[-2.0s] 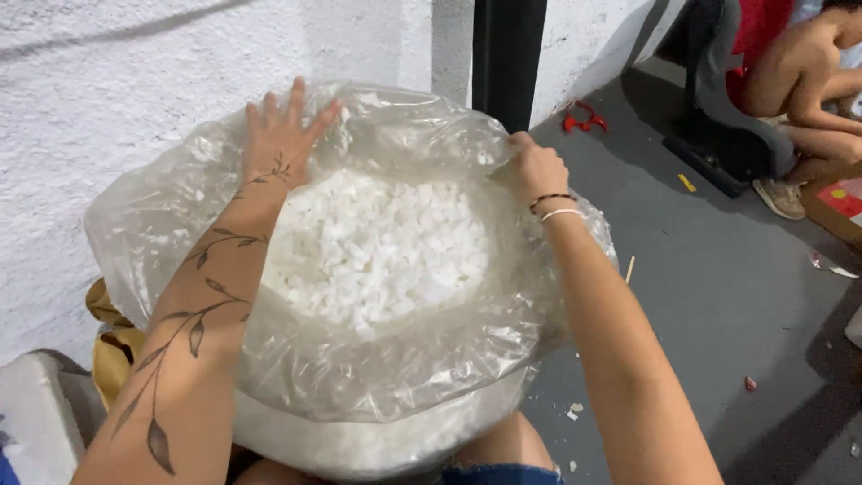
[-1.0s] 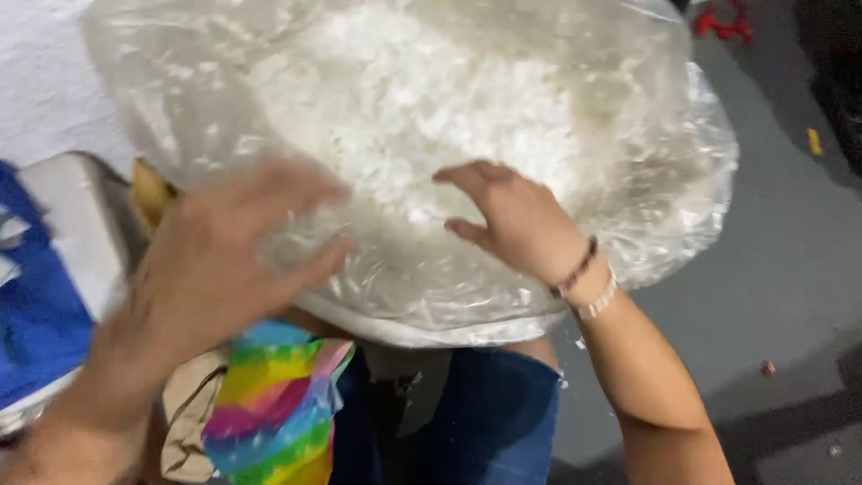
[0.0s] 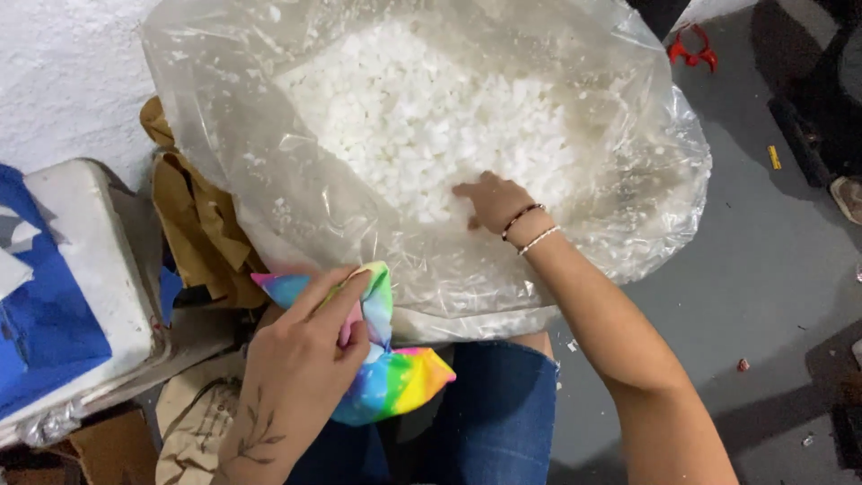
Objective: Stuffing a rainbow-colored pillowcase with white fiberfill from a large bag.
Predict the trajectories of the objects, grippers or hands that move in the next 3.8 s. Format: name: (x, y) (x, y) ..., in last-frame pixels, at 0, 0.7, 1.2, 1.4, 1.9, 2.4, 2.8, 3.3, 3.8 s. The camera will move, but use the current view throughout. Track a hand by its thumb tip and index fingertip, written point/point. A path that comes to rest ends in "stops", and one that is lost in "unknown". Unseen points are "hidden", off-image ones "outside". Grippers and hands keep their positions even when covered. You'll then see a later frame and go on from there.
rainbow pillowcase: (370, 353) (361, 363) (426, 366) (425, 346) (425, 332) (432, 335) (486, 368) (489, 375) (479, 346)
handful of white fiberfill: hidden hidden (499, 189) (524, 149) (447, 255) hidden hidden hidden hidden
left hand: (354, 333)/(369, 279) (318, 357)/(328, 356) (382, 342)/(405, 298) (410, 318)/(438, 254) (426, 291)/(431, 229) (422, 322)/(425, 232) (455, 366)/(460, 273) (451, 374)/(465, 291) (434, 339)/(451, 272)
right hand: (477, 228)/(458, 189) (490, 236)/(473, 221) (509, 203)/(491, 193) (510, 165)/(507, 141) (439, 270)/(428, 242) (425, 286)/(427, 296) (439, 320)/(434, 327) (473, 354)/(477, 363) (448, 198)/(430, 144)

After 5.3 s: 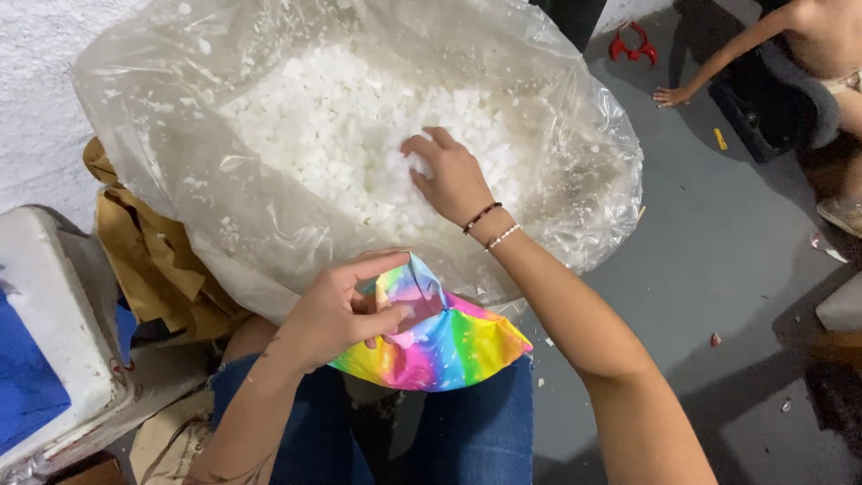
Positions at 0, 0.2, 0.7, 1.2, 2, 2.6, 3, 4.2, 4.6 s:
rainbow pillowcase: (428, 339) (432, 342) (431, 341) (430, 344) (406, 353) (447, 379) (446, 353) (454, 338) (433, 372)
handful of white fiberfill: (418, 162) (433, 167) (415, 203) (410, 227) (407, 279) hidden hidden hidden hidden
small white fiberfill piece: hidden hidden hidden hidden hidden hidden (508, 466) (462, 423) hidden
left hand: (400, 318)/(405, 262) (406, 314)/(409, 261) (413, 305)/(411, 257) (420, 299)/(418, 254) (393, 294)/(401, 230) (429, 370)/(461, 296) (430, 333)/(423, 288) (403, 335)/(420, 305) (406, 366)/(427, 316)
right hand: (417, 177)/(403, 155) (431, 178)/(419, 161) (428, 201)/(414, 193) (384, 228)/(385, 226) (396, 290)/(388, 274) (430, 321)/(433, 315) (430, 331)/(441, 327) (469, 432)/(461, 429) (463, 367)/(445, 347)

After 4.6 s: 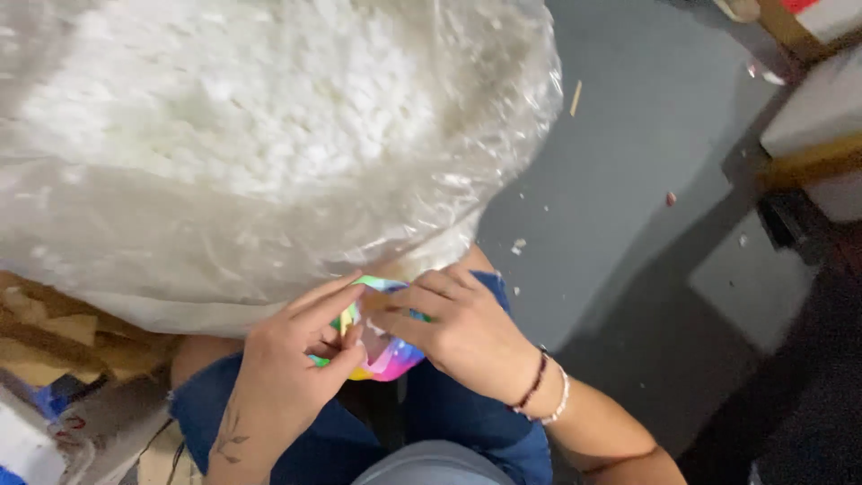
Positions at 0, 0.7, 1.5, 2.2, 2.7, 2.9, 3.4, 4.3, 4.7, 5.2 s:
rainbow pillowcase: (380, 345) (367, 325) (360, 320) (344, 330) (365, 340) (389, 339) (399, 329) (398, 342) (366, 364) (378, 351)
handful of white fiberfill: hidden hidden (319, 75) (315, 231) (341, 285) hidden hidden hidden hidden hidden
left hand: (349, 347)/(358, 288) (323, 336)/(336, 278) (317, 283)/(318, 225) (305, 274)/(301, 203) (313, 311)/(306, 239) (352, 326)/(340, 252) (350, 328)/(342, 263) (353, 328)/(325, 261) (358, 353)/(334, 290) (324, 338)/(318, 291)
right hand: (406, 333)/(380, 318) (360, 148)/(339, 99) (299, 108)/(291, 81) (321, 260)/(300, 241) (363, 298)/(360, 287) (389, 310)/(390, 293) (386, 330)/(394, 317) (358, 318)/(369, 313) (390, 330)/(396, 326) (370, 312)/(354, 324)

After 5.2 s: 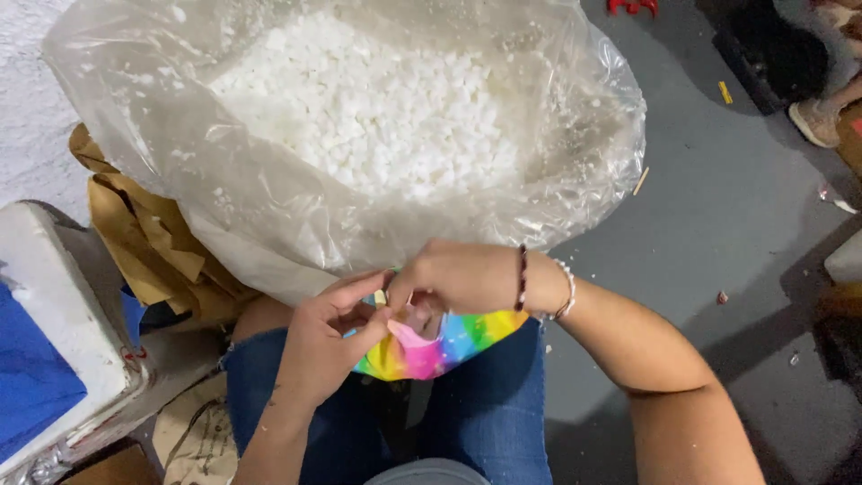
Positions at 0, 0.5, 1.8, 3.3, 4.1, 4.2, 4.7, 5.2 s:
rainbow pillowcase: (431, 344) (417, 341) (411, 332) (411, 354) (407, 352) (412, 349) (380, 315) (382, 313)
left hand: (387, 321)/(389, 280) (379, 318)/(373, 284) (370, 298)/(381, 245) (370, 311)/(392, 259) (358, 299)/(380, 254) (359, 298)/(379, 252) (327, 309)/(360, 258) (322, 296)/(354, 249)
right hand: (431, 308)/(416, 315) (384, 201)/(356, 184) (402, 135)/(396, 112) (417, 325)/(429, 335) (399, 334)/(403, 313) (394, 323)/(398, 293) (335, 140)/(328, 82) (365, 137)/(357, 132)

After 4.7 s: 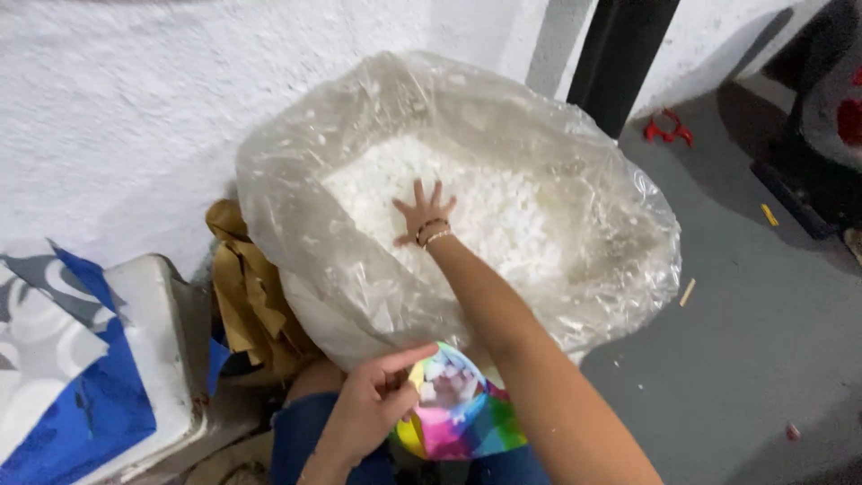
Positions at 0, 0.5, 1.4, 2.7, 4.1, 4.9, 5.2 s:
rainbow pillowcase: (455, 411) (456, 409) (484, 431) (513, 446) (515, 428) (509, 429) (507, 431)
handful of white fiberfill: hidden hidden (515, 251) (488, 424) hidden hidden hidden
left hand: (409, 402)/(436, 355) (404, 390)/(431, 347) (447, 379)/(465, 337) (477, 425)/(490, 371) (462, 407)/(479, 358) (459, 401)/(477, 356) (458, 400)/(475, 353)
right hand: (400, 247)/(397, 201) (427, 244)/(420, 240) (497, 269)/(497, 254) (513, 425)/(503, 426) (481, 311)/(449, 258) (472, 315)/(428, 302) (494, 312)/(436, 306)

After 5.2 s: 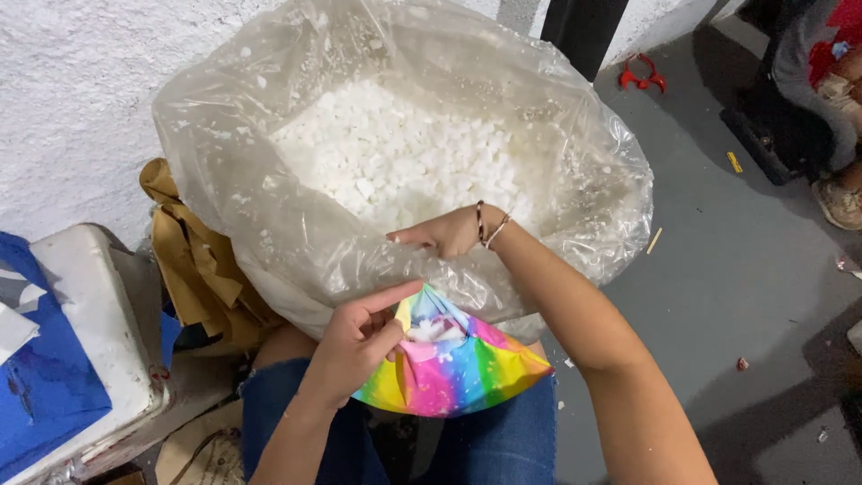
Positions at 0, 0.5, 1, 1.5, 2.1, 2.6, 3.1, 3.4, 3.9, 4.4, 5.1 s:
rainbow pillowcase: (447, 364) (446, 361) (439, 379) (446, 386) (448, 387) (456, 368) (456, 370) (450, 372) (448, 382) (436, 397) (433, 377)
handful of white fiberfill: hidden (426, 211) (424, 327) (431, 350) hidden hidden hidden hidden hidden hidden hidden
handful of white fiberfill: hidden hidden hidden hidden hidden hidden hidden (451, 164) (433, 326) hidden hidden
left hand: (400, 333)/(422, 289) (400, 329)/(421, 284) (414, 333)/(425, 283) (415, 358)/(437, 307) (413, 346)/(428, 298) (414, 346)/(431, 298) (411, 342)/(431, 296) (406, 334)/(422, 288) (417, 329)/(424, 280) (423, 351)/(439, 304) (399, 331)/(414, 284)
right hand: (452, 252)/(392, 244) (433, 227)/(411, 222) (433, 341)/(420, 337) (453, 359)/(445, 359) (452, 346)/(436, 350) (427, 201)/(451, 167) (447, 197)/(440, 197) (433, 181)/(436, 160) (439, 327)/(419, 323) (430, 353)/(431, 355) (436, 310)/(435, 307)

